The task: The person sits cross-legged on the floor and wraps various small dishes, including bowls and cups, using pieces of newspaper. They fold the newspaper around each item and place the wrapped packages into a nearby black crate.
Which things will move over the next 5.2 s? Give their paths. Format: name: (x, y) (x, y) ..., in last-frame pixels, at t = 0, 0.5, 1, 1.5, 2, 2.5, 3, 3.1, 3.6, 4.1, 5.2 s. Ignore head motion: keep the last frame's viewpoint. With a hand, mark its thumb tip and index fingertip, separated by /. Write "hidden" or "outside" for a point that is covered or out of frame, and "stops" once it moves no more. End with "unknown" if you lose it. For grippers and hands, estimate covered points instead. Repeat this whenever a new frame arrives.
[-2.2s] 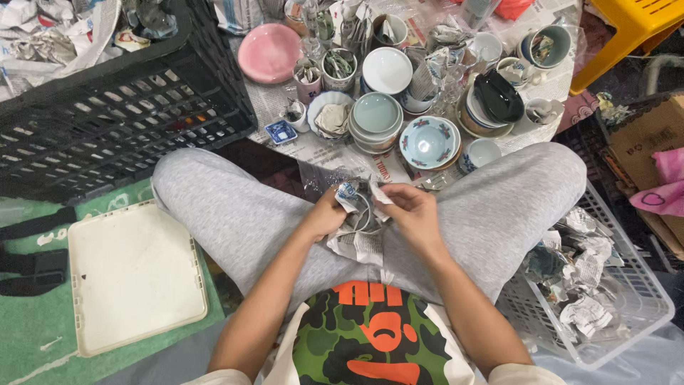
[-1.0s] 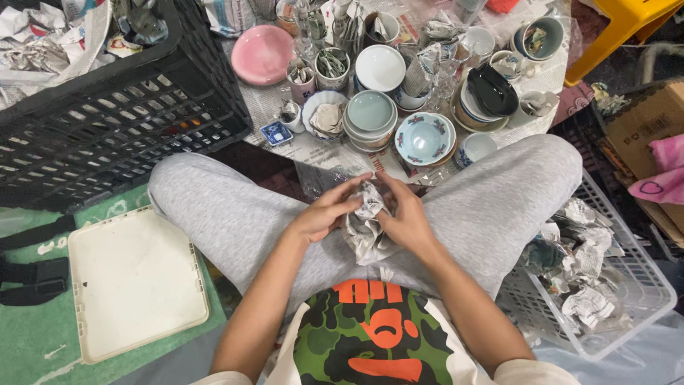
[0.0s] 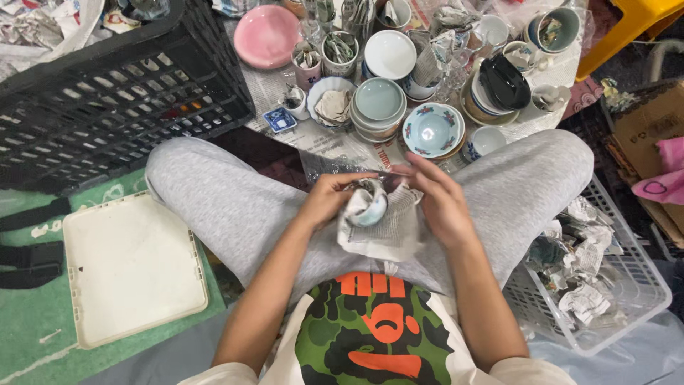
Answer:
small blue-and-white cup in newspaper: (369, 211) (362, 226) (362, 229) (354, 216) (363, 220) (378, 207) (377, 202) (377, 203) (367, 203) (358, 207) (389, 203)
left hand: (361, 196)/(375, 176) (370, 211)/(385, 198) (372, 204)/(384, 208) (362, 200)/(376, 200) (369, 204)/(382, 194) (368, 196)/(385, 175) (390, 222)/(383, 179) (387, 214)/(381, 181) (369, 196)/(369, 184) (360, 198)/(366, 180) (373, 173)/(371, 198)
right hand: (419, 178)/(408, 155) (389, 228)/(386, 215) (375, 203)/(387, 196) (363, 225)/(372, 198) (360, 213)/(369, 199) (386, 196)/(386, 189) (391, 193)/(388, 186) (386, 195)/(382, 189) (380, 202)/(375, 186) (368, 218)/(356, 205) (407, 177)/(390, 186)

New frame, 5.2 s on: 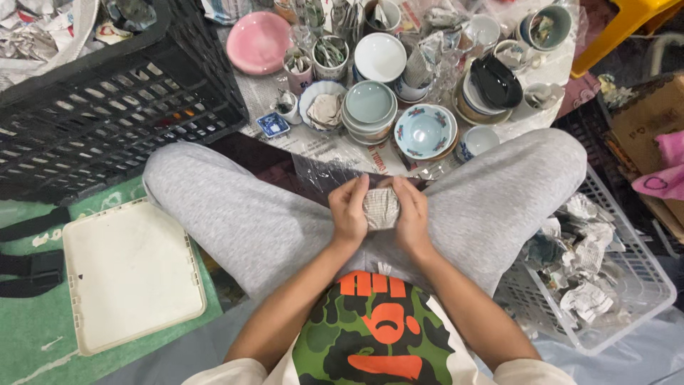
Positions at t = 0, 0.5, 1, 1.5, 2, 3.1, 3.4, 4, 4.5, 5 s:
small blue-and-white cup in newspaper: (381, 207) (394, 217) (401, 211) (384, 119) (378, 70) (342, 29) (343, 30) outside outside outside
left hand: (364, 179)/(362, 203) (393, 191)/(385, 215) (380, 170)/(384, 206) (371, 67)/(365, 105) (371, 15)/(379, 35) (333, 5)/(348, 6) (335, 4)/(349, 6) outside outside (330, 6)/(336, 7)
right hand: (397, 182)/(381, 191) (405, 190)/(412, 210) (424, 188)/(413, 203) (399, 84)/(411, 110) (382, 35)/(390, 60) (352, 4)/outside (352, 3)/outside outside outside outside

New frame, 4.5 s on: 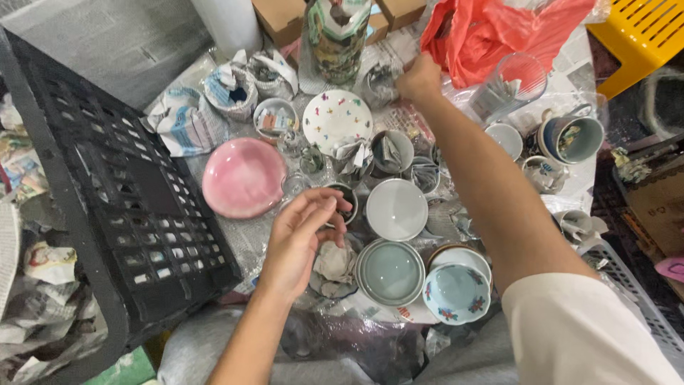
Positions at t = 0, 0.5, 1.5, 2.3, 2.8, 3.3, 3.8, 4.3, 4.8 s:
newspaper sheet with blue panel and red headline: (449, 218) (449, 218) (485, 295) (383, 372) (381, 346) (394, 325) (392, 358) (400, 365) (363, 336)
left hand: (329, 204)/(339, 198) (325, 226)/(331, 217) outside outside/(387, 364) outside/(376, 360) outside/(368, 371) outside/(341, 360) outside/(361, 367) (333, 366)/(351, 346)
right hand: (401, 82)/(405, 76) (411, 79)/(428, 47) outside outside outside (484, 379)/(484, 358) outside outside outside

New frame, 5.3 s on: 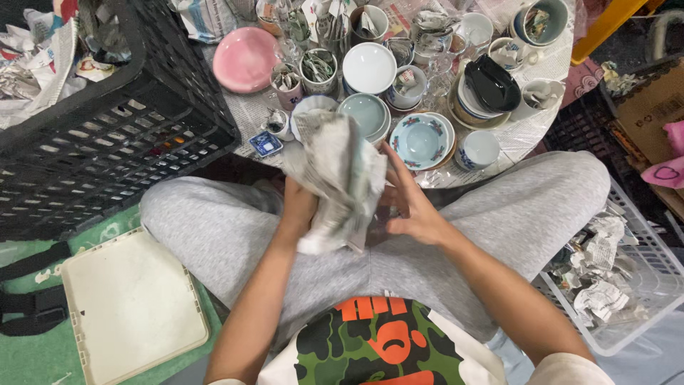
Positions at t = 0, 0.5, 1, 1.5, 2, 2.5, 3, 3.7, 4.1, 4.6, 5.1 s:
newspaper sheet with blue panel and red headline: (337, 180) (363, 208) (351, 210) (355, 214) (365, 194) (343, 229) (330, 247) (306, 261) (242, 239) (238, 233) (238, 225)
pink dish: (246, 60) (246, 60) (246, 60) (246, 60) (246, 60) (246, 60) (246, 60) (246, 60) (235, 58) (243, 54) (227, 34)
left hand: (322, 173)/(323, 157) (321, 171)/(333, 153) (324, 176)/(334, 156) (312, 171)/(331, 163) (263, 165)/(293, 131) (258, 225)/(241, 177) (320, 348)/(316, 262) (315, 320)/(312, 319) (253, 303)/(242, 290) (220, 304)/(213, 275) (269, 301)/(214, 255)
right hand: (388, 232)/(386, 145) (397, 199)/(383, 171) (388, 220)/(393, 151) (380, 213)/(387, 166) (414, 173)/(419, 153) (414, 171)/(408, 169) (383, 194)/(379, 193) (303, 172)/(305, 150) (222, 70)/(223, 69) (236, 64)/(238, 62) (230, 58)/(223, 54)

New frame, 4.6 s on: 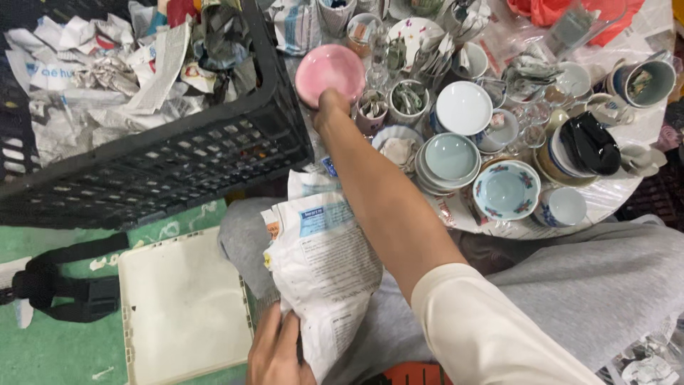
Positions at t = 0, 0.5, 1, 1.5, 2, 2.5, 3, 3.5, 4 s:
newspaper sheet with blue panel and red headline: (324, 267) (330, 262) (340, 295) (361, 333) (346, 350) (307, 277) (307, 298) (335, 301) (336, 297)
pink dish: (330, 76) (323, 56) (392, 63) (392, 192) (417, 228) (327, 278) (313, 262) (328, 276) (327, 286)
left hand: (300, 341)/(296, 308) (354, 350)/(305, 291) outside/(349, 324) (420, 368)/(379, 314) (325, 298)/(331, 269) (228, 228)/(229, 167) (238, 254)/(239, 201) (306, 316)/(317, 285) (320, 263)/(306, 225)
right hand: (325, 87)/(326, 84) (324, 81)/(317, 75) (404, 100)/(381, 114) (467, 251)/(414, 244) (448, 277)/(422, 266) (364, 287)/(356, 285) (340, 283)/(337, 278) (341, 280)/(336, 275) (349, 276)/(342, 268)

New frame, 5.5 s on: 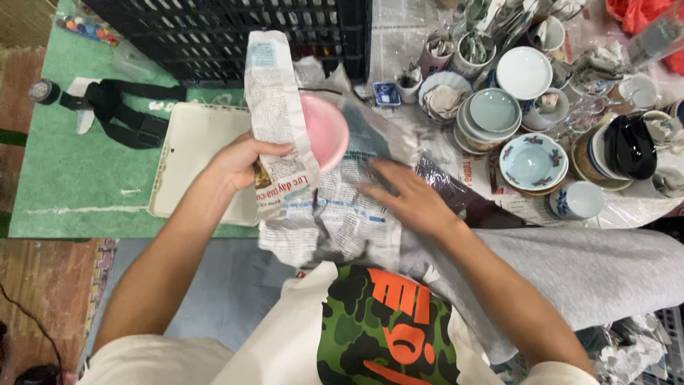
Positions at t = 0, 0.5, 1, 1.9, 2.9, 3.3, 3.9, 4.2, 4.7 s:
newspaper sheet with blue panel and red headline: (326, 176) (326, 164) (320, 167) (311, 159) (305, 161) (316, 157) (322, 154) stops
pink dish: (318, 134) (317, 133) (318, 143) (322, 145) (318, 147) (329, 147) (337, 151) stops
left hand: (287, 149)/(294, 129) (290, 152)/(292, 135) (290, 161)/(291, 142) (285, 179)/(263, 145) (329, 231)/(258, 151) (312, 187)/(273, 152) (298, 186)/(305, 169) (308, 191)/(306, 172) (312, 182)/(295, 127)
right hand: (393, 203)/(360, 186) (407, 186)/(360, 192) (381, 208)/(353, 198) (334, 168)/(330, 153) (329, 164)/(345, 137) (329, 164)/(332, 138) (337, 184)/(333, 124) (328, 183)/(320, 162) (326, 176)/(325, 166)

